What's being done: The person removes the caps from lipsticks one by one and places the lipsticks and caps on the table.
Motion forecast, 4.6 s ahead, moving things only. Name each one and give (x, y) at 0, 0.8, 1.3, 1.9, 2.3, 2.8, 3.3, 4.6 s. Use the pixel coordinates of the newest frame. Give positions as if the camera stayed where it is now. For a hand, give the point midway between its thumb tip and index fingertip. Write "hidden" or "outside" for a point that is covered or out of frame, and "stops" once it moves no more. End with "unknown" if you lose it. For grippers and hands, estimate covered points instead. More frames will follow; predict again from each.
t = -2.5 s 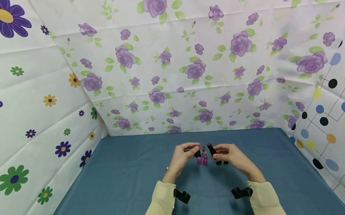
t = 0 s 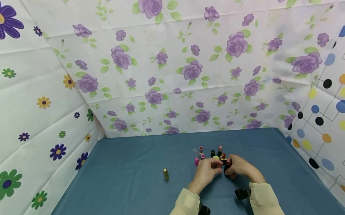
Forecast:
left hand: (219, 165) (216, 160) (212, 153) (199, 149) (188, 146) (178, 148) (173, 154) (168, 168)
right hand: (224, 167) (226, 159) (219, 150) (210, 150) (204, 148) (193, 152) (184, 159) (176, 164)

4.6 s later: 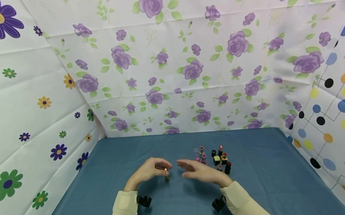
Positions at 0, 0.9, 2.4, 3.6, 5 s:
gold lipstick tube: (167, 178) (173, 173) (184, 165) (184, 163) (187, 161)
gold lipstick cap: (166, 172) (171, 167) (181, 156) (181, 155) (178, 153)
left hand: (169, 167) (171, 158) (180, 152) (181, 150) (177, 146)
right hand: (176, 164) (175, 167) (179, 162) (180, 161) (184, 162)

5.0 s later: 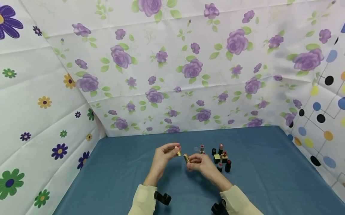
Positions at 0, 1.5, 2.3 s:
gold lipstick tube: (187, 160) (204, 160) (205, 166)
gold lipstick cap: (178, 152) (197, 165) (199, 169)
left hand: (177, 145) (197, 160) (200, 165)
right hand: (184, 160) (201, 163) (201, 166)

